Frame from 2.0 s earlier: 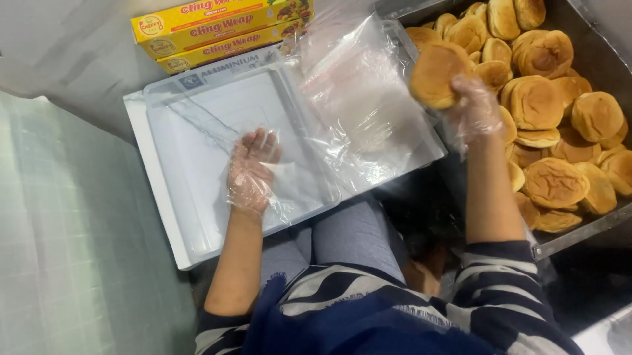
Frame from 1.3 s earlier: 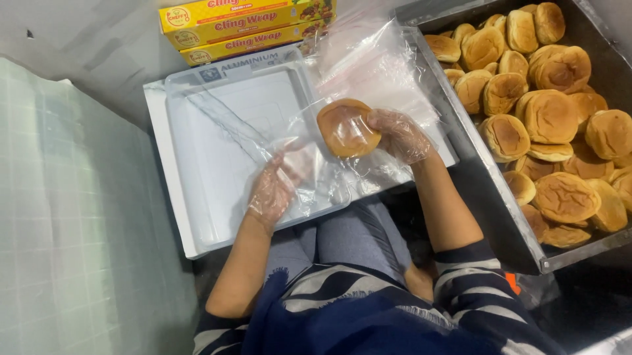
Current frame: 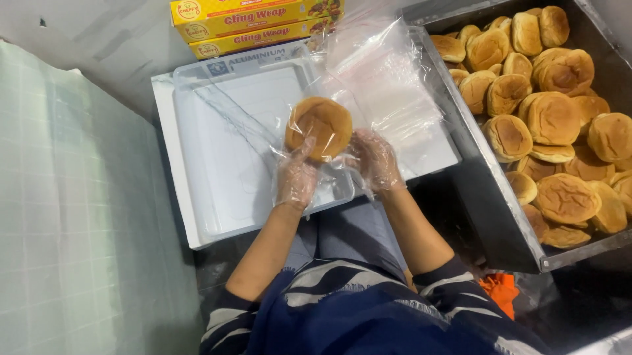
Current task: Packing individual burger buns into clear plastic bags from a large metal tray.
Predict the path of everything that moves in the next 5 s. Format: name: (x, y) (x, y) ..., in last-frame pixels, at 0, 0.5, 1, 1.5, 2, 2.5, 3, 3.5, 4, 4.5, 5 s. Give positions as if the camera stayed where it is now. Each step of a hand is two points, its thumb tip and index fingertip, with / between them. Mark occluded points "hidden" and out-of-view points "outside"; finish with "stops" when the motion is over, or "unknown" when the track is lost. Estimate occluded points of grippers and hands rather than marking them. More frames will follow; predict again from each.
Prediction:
golden burger bun: (319, 128) (333, 158) (318, 158) (315, 168) (305, 164) (305, 161) (301, 156) (297, 155) (308, 158) (318, 155) (299, 153)
clear plastic bag: (324, 138) (331, 162) (319, 155) (311, 165) (304, 166) (303, 150) (296, 152) (299, 158) (303, 161) (311, 154) (297, 153)
left hand: (312, 129)/(308, 121) (304, 138)/(300, 131) (291, 134)/(285, 133) (275, 155)/(271, 153) (253, 149)/(256, 153) (249, 155)/(248, 154) (236, 157)/(248, 156) (271, 140)/(272, 147) (256, 146)/(254, 147) (265, 145)/(266, 145) (251, 145)/(255, 146)
right hand: (355, 129)/(347, 133) (362, 126)/(361, 133) (353, 133)/(356, 141) (328, 147)/(330, 146) (324, 161)/(329, 135) (330, 165)/(334, 158) (333, 163)/(330, 150) (323, 165)/(324, 137) (319, 146)/(321, 143) (331, 135)/(329, 136) (320, 134)/(322, 135)

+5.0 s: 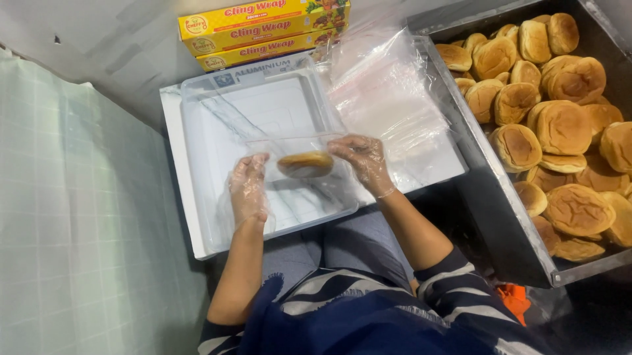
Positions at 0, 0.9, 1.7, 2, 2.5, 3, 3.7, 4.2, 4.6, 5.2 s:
golden burger bun: (305, 164) (309, 178) (310, 167) (312, 175) (308, 173) (306, 170) (284, 102) (283, 93) (277, 90) (277, 91)
clear plastic bag: (303, 164) (301, 173) (306, 170) (309, 177) (306, 174) (305, 171) (283, 97) (281, 87) stops
left hand: (257, 156)/(261, 156) (265, 176)/(263, 171) (265, 163)/(268, 168) (276, 167)/(280, 158) (266, 155)/(283, 152) (265, 158)/(282, 153) (250, 96)/(249, 104) (251, 85)/(247, 90) (283, 102)/(255, 84) (282, 102)/(253, 84)
right hand: (325, 146)/(327, 147) (330, 161)/(325, 148) (335, 139)/(332, 147) (335, 134)/(332, 141) (307, 130)/(308, 139) (325, 123)/(323, 133) (311, 76)/(314, 74) (302, 61)/(305, 59) (290, 100)/(288, 77) (294, 102)/(289, 80)

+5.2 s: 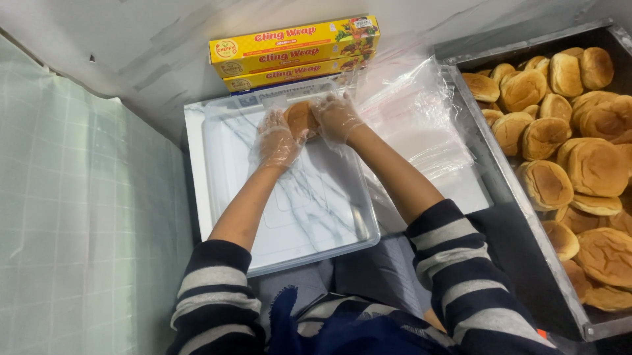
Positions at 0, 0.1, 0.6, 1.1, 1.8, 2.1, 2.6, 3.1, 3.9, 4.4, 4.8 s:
clear plastic bag: hidden hidden hidden hidden (409, 143) (409, 145) (406, 144) (404, 144) (406, 151) (379, 183) (373, 188)
left hand: (306, 131)/(277, 111) (302, 131)/(273, 111) (300, 132)/(274, 113) (337, 215)/(318, 175) (340, 233)/(319, 209) (339, 232)/(320, 208) (337, 232)/(319, 209) (339, 233)/(321, 210) (344, 227)/(334, 205) (350, 202)/(339, 173) (344, 220)/(349, 196)
right hand: (317, 131)/(313, 109) (313, 130)/(312, 112) (312, 116)/(302, 107) (449, 122)/(446, 114) (418, 160)/(413, 150) (417, 164)/(410, 155) (417, 157)/(412, 151) (416, 146)/(417, 144) (443, 144)/(439, 146) (372, 219)/(373, 224) (392, 149)/(387, 138)

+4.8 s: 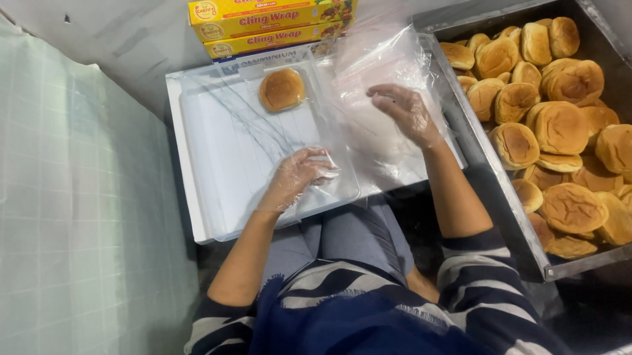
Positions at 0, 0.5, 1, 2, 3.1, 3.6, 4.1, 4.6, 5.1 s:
clear plastic bag: (351, 138) (331, 140) (333, 145) (326, 141) (324, 141) (327, 143) (325, 145) (330, 149) (325, 149)
left hand: (323, 169)/(328, 149) (287, 139)/(285, 133) (284, 139)/(296, 132) (282, 141)/(289, 134) (295, 143)/(307, 137) (290, 137)/(303, 129) (291, 138)/(303, 129) (299, 140)/(307, 126) (290, 124)/(299, 112)
right hand: (367, 97)/(364, 90) (360, 117)/(364, 115) (366, 117)/(359, 117) (359, 118)/(357, 119) (362, 136)/(347, 123) (379, 126)/(353, 111) (371, 149)/(345, 133) (372, 148)/(351, 147) (363, 133)/(333, 125)

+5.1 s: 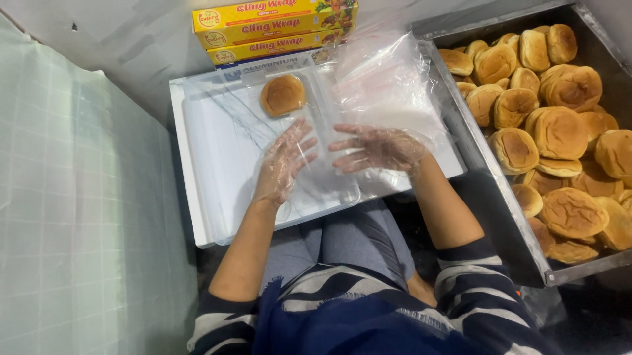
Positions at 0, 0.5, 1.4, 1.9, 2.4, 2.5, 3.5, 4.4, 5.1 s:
golden burger bun: (560, 133) (560, 133) (560, 133) (560, 133) (560, 133) (560, 133) (560, 129) (534, 98) (360, 145)
clear plastic bag: (324, 153) (332, 157) (314, 165) (304, 168) (297, 171) (296, 172) (295, 176) (297, 176) (305, 174)
left hand: (290, 129)/(299, 117) (290, 123)/(299, 106) (273, 128)/(289, 129) (269, 131)/(280, 134) (267, 134)/(274, 138) (265, 135)/(273, 139) (269, 137)/(273, 143) (272, 138)/(280, 143) (273, 134)/(285, 134)
right hand: (362, 137)/(333, 130) (360, 136)/(326, 132) (360, 132)/(330, 123) (373, 133)/(345, 128) (591, 70)/(585, 72) (615, 105)/(614, 94) (560, 127)/(593, 122) (551, 112)/(576, 115) (373, 131)/(366, 115)

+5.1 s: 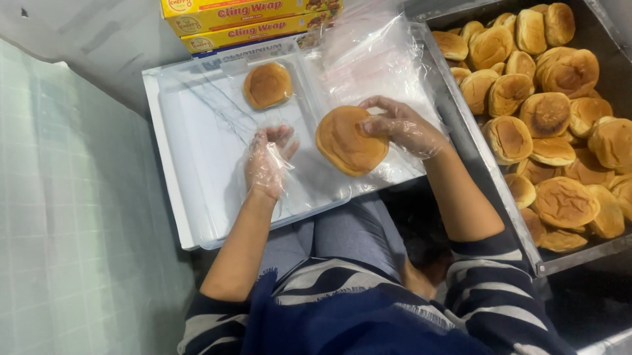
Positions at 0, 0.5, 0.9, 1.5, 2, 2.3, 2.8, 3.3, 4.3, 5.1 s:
golden burger bun: (352, 140) (327, 140) (318, 158) (306, 128) (310, 138) (298, 149) (286, 154) (294, 159) (293, 163) (293, 155)
clear plastic bag: (294, 173) (311, 167) (326, 170) (315, 146) (308, 156) (301, 155) (287, 153) (290, 162) (286, 172) (291, 158)
left hand: (259, 132)/(272, 131) (291, 147)/(298, 141) (294, 151)/(308, 147) (282, 136)/(296, 124) (275, 121)/(278, 119) (268, 125)/(266, 125) (250, 136)/(249, 136) (250, 154)/(248, 157) (238, 166)/(230, 154) (254, 153)/(252, 156)
right hand: (364, 127)/(357, 109) (344, 132)/(342, 119) (345, 135)/(338, 131) (345, 134)/(340, 133) (344, 120)/(342, 124) (327, 125)/(326, 127) (322, 144)/(320, 131) (319, 139)/(329, 134) (330, 147)/(326, 146) (326, 134)/(329, 135)

